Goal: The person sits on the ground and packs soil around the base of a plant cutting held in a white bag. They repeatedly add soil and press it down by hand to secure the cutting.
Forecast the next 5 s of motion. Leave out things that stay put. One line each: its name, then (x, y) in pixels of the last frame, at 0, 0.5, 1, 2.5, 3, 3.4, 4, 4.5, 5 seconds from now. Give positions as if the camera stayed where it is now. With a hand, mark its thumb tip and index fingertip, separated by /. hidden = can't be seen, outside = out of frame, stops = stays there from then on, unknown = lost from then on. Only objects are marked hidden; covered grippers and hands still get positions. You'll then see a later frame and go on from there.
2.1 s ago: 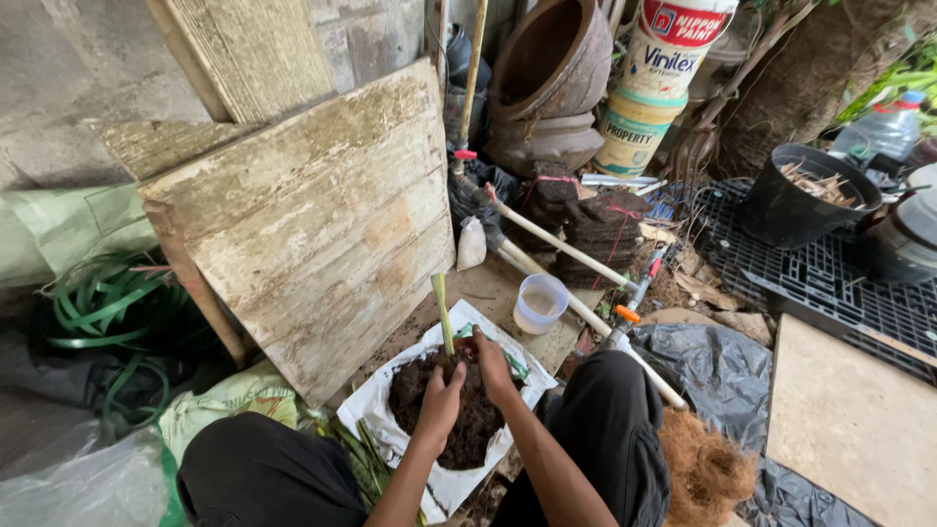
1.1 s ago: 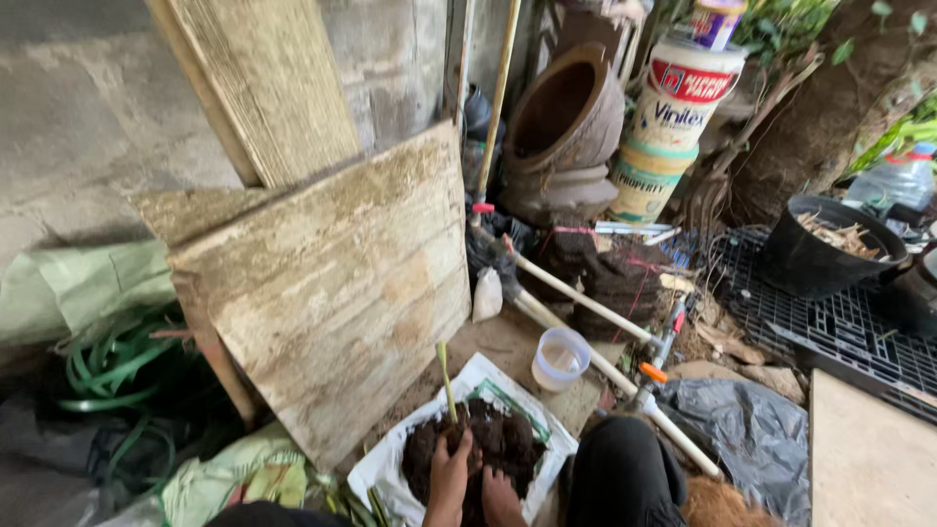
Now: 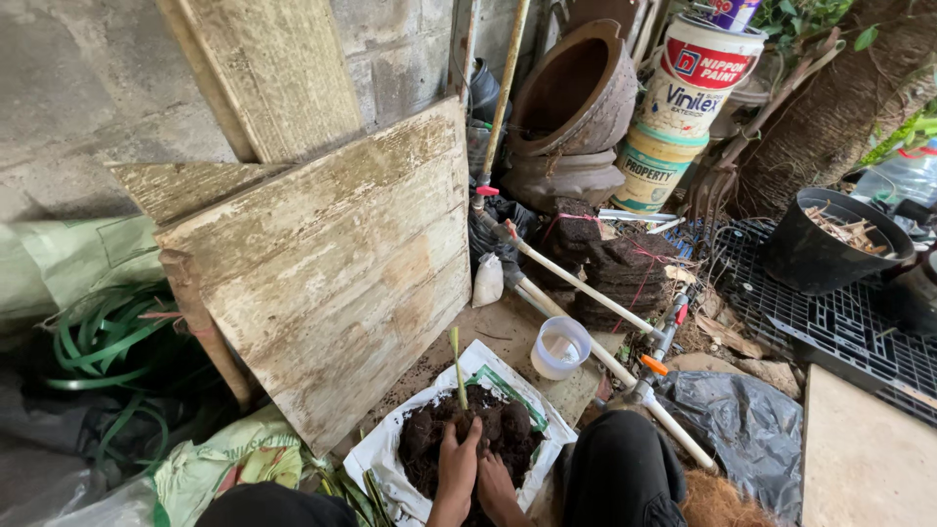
green leaf cutting with soil ball: (463, 407) (462, 408) (462, 404) (443, 403) (438, 415) (440, 410) (491, 409) (490, 418) (474, 409)
left hand: (476, 419)/(453, 425) (476, 420)/(468, 424) (476, 416)/(465, 418) (459, 414)/(458, 417) (448, 420)/(455, 423) (452, 422)/(457, 422) (495, 431)/(478, 404) (457, 406)/(469, 398) (446, 408)/(472, 409)
right hand: (464, 466)/(470, 444) (465, 466)/(474, 450) (462, 461)/(474, 448) (483, 420)/(470, 412) (495, 419)/(490, 412) (493, 423)/(487, 408) (501, 404)/(476, 410) (478, 417)/(469, 414) (462, 427)/(459, 419)

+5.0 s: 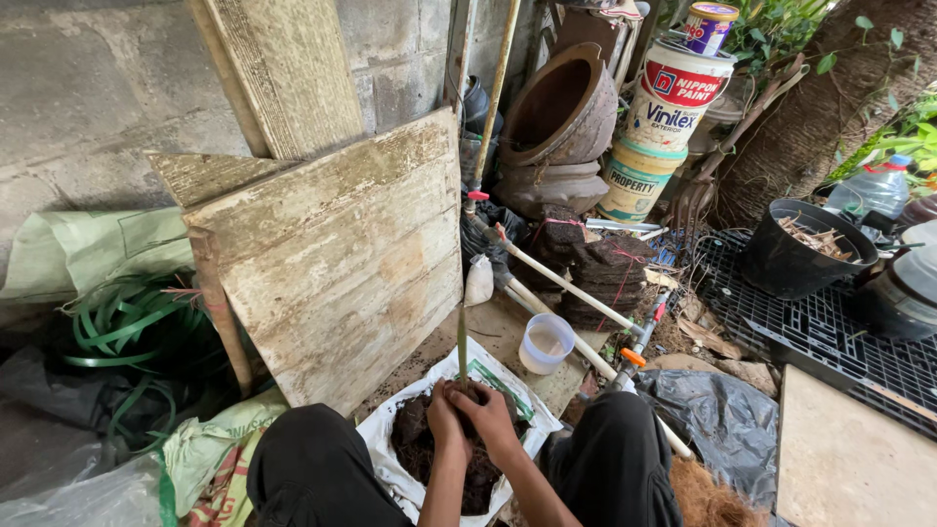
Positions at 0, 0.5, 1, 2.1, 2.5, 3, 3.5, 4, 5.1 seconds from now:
green leaf cutting with soil ball: (463, 381) (476, 395) (481, 387) (485, 396) (478, 401) (485, 400) (477, 392) (484, 390) (482, 402)
left hand: (437, 382)/(461, 383) (429, 389)/(439, 383) (442, 385)/(466, 391) (444, 385)/(462, 385) (423, 386)/(457, 384) (433, 394)/(456, 394) (411, 394)/(442, 384) (423, 397)/(449, 391) (417, 404)/(451, 392)
right hand: (451, 393)/(449, 389) (463, 386)/(460, 387) (469, 382)/(461, 392) (463, 389)/(460, 395) (452, 403)/(454, 398) (462, 391)/(463, 400) (452, 415)/(451, 400) (465, 392)/(461, 398) (468, 397)/(456, 396)

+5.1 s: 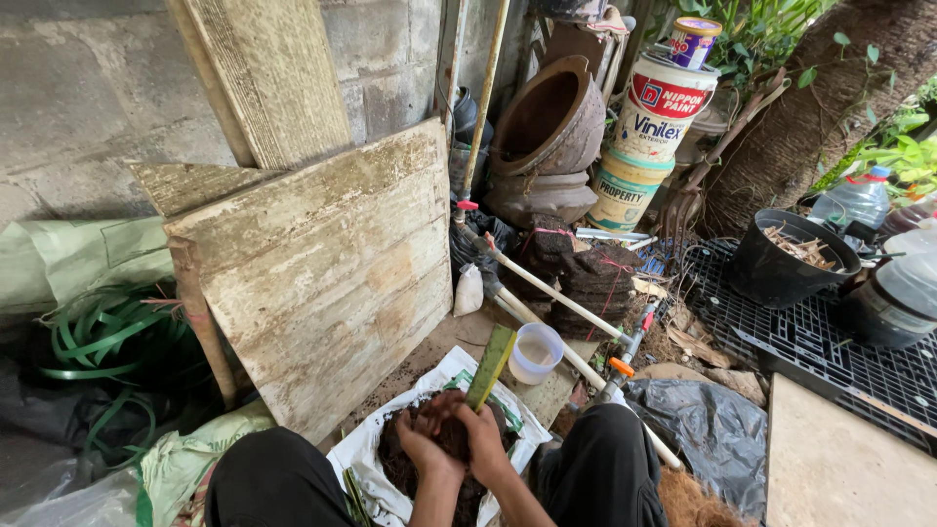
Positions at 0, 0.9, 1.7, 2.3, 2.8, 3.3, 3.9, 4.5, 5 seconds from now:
green leaf cutting with soil ball: (468, 410) (471, 411) (486, 379) (490, 378) (498, 388) (495, 394) (473, 406) (449, 408) (461, 412)
left hand: (403, 413)/(437, 400) (408, 412)/(434, 408) (461, 388)/(465, 379) (470, 391)/(462, 382) (481, 398)/(475, 387) (486, 403)/(470, 389) (418, 390)/(442, 377) (406, 391)/(434, 382) (420, 389)/(435, 382)
right hand: (453, 405)/(441, 404) (446, 401)/(446, 414) (484, 369)/(474, 371) (489, 374)/(476, 364) (489, 377)/(484, 379) (496, 383)/(475, 393) (457, 401)/(455, 400) (438, 418)/(434, 398) (437, 408)/(437, 406)

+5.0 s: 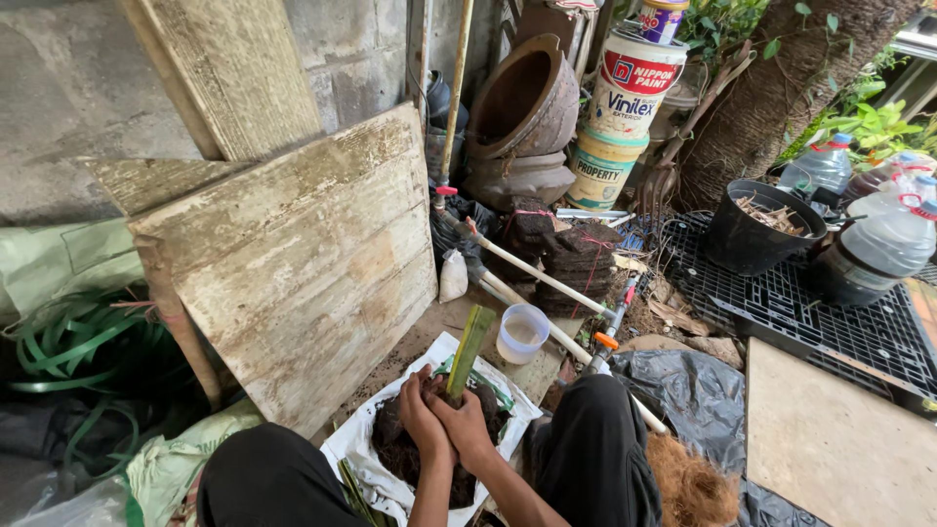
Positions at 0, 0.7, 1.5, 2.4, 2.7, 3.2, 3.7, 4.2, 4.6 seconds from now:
left hand: (411, 378)/(424, 370) (386, 391)/(415, 383) (402, 390)/(427, 386) (401, 392)/(422, 390) (382, 396)/(409, 389) (387, 402)/(418, 394) (409, 388)/(445, 377) (392, 391)/(423, 378) (397, 395)/(428, 382)
right hand: (428, 395)/(428, 393) (422, 408)/(428, 398) (426, 402)/(426, 386) (421, 404)/(421, 405) (437, 416)/(429, 397) (430, 405)/(431, 403) (441, 401)/(438, 398) (460, 386)/(435, 386) (449, 392)/(425, 394)

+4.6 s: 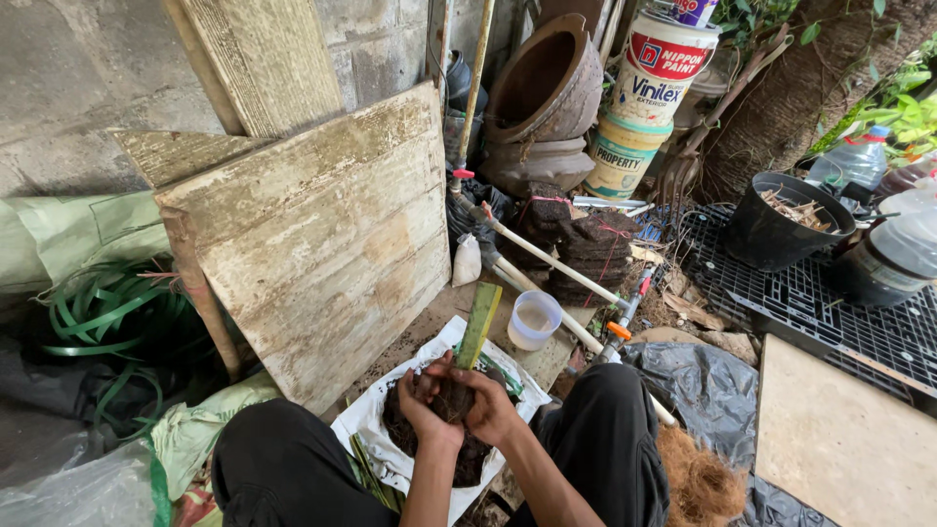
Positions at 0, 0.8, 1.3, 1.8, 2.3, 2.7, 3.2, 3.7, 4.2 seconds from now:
green leaf cutting with soil ball: (460, 375) (455, 366) (474, 383) (472, 382) (471, 378) (472, 376) (445, 386) (438, 423) (441, 432)
left hand: (408, 373)/(438, 361) (400, 376)/(429, 360) (397, 379)/(432, 366) (409, 377)/(442, 364) (419, 378)/(443, 366) (423, 374)/(446, 364) (459, 387)/(456, 387) (454, 424)/(450, 432) (454, 431)/(450, 443)
right hand: (460, 372)/(435, 372) (470, 363)/(449, 369) (454, 373)/(458, 390) (446, 386)/(445, 377) (458, 373)/(445, 372) (461, 365)/(447, 370) (470, 359)/(442, 370) (467, 426)/(468, 423) (462, 421)/(465, 414)

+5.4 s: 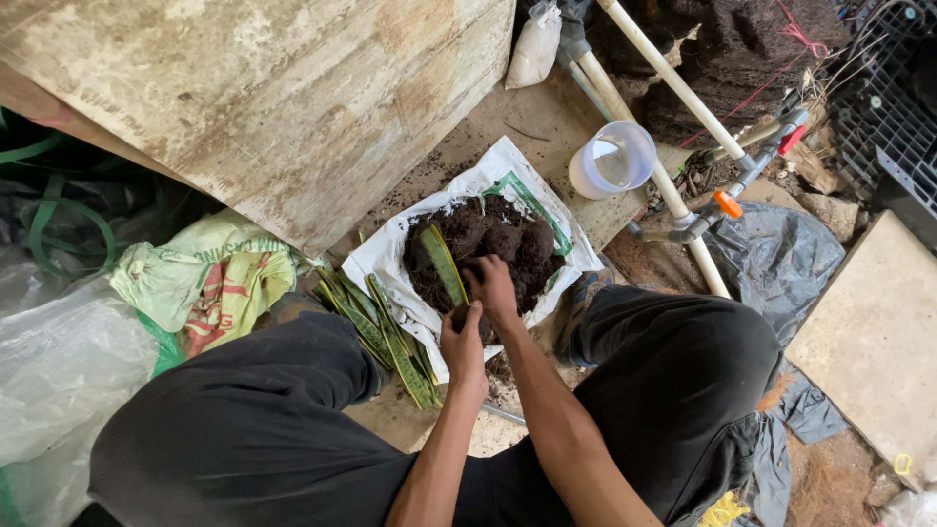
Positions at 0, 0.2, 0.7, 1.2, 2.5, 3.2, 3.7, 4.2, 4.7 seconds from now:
green leaf cutting with soil ball: (460, 302) (461, 299) (469, 298) (462, 301) (473, 296) (486, 288) stops
left hand: (477, 306)/(468, 310) (479, 304)/(470, 309) (485, 303)/(477, 307) (480, 306)/(472, 310) (490, 298)/(479, 294) (503, 304)/(492, 299) (500, 300)/(482, 300) (496, 291)/(484, 293) (494, 293)/(485, 300)
right hand: (468, 275)/(472, 263) (518, 264)/(520, 266) (494, 278)/(512, 269) (490, 273)/(501, 228) (476, 255)/(504, 273) (465, 266)/(486, 245) (479, 247)/(485, 242) (468, 277)/(483, 250) (512, 287)/(530, 278)

